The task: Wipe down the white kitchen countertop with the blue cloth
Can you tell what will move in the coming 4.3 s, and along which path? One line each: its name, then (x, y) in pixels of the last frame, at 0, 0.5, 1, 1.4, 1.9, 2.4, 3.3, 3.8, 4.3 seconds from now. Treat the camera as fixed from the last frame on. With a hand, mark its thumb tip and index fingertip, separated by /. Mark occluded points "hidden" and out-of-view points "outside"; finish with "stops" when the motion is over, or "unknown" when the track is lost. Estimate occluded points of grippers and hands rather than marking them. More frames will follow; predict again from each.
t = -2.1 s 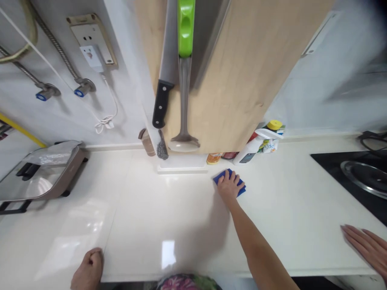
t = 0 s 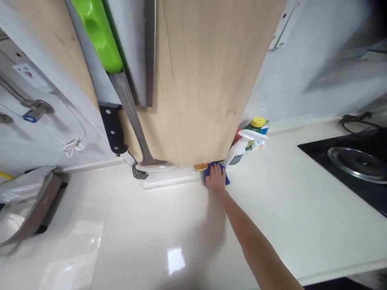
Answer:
blue cloth: (216, 174) (221, 192) (200, 235) (182, 267) (248, 265) (189, 253) (200, 199) (220, 178) (213, 186)
right hand: (208, 176)/(211, 166) (215, 195)/(217, 184) (191, 240)/(195, 222) (172, 275)/(176, 250) (236, 265)/(244, 249) (183, 256)/(189, 238) (195, 202)/(199, 191) (213, 177)/(221, 171) (206, 186)/(213, 177)

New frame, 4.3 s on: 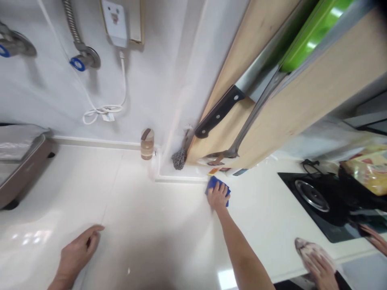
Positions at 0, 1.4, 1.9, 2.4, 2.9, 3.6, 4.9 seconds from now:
blue cloth: (218, 190) (143, 182) (142, 174) (137, 222) (139, 225) (140, 224) (128, 221)
left hand: (95, 234)/(99, 228) (94, 238)/(102, 233) (93, 239)/(101, 236) (92, 238)/(101, 232) (127, 223)/(126, 216) (131, 216)/(131, 209) (125, 219)/(126, 203)
right hand: (212, 189)/(218, 183) (135, 188)/(140, 174) (136, 178)/(142, 167) (127, 232)/(133, 210) (206, 264)/(205, 248) stops

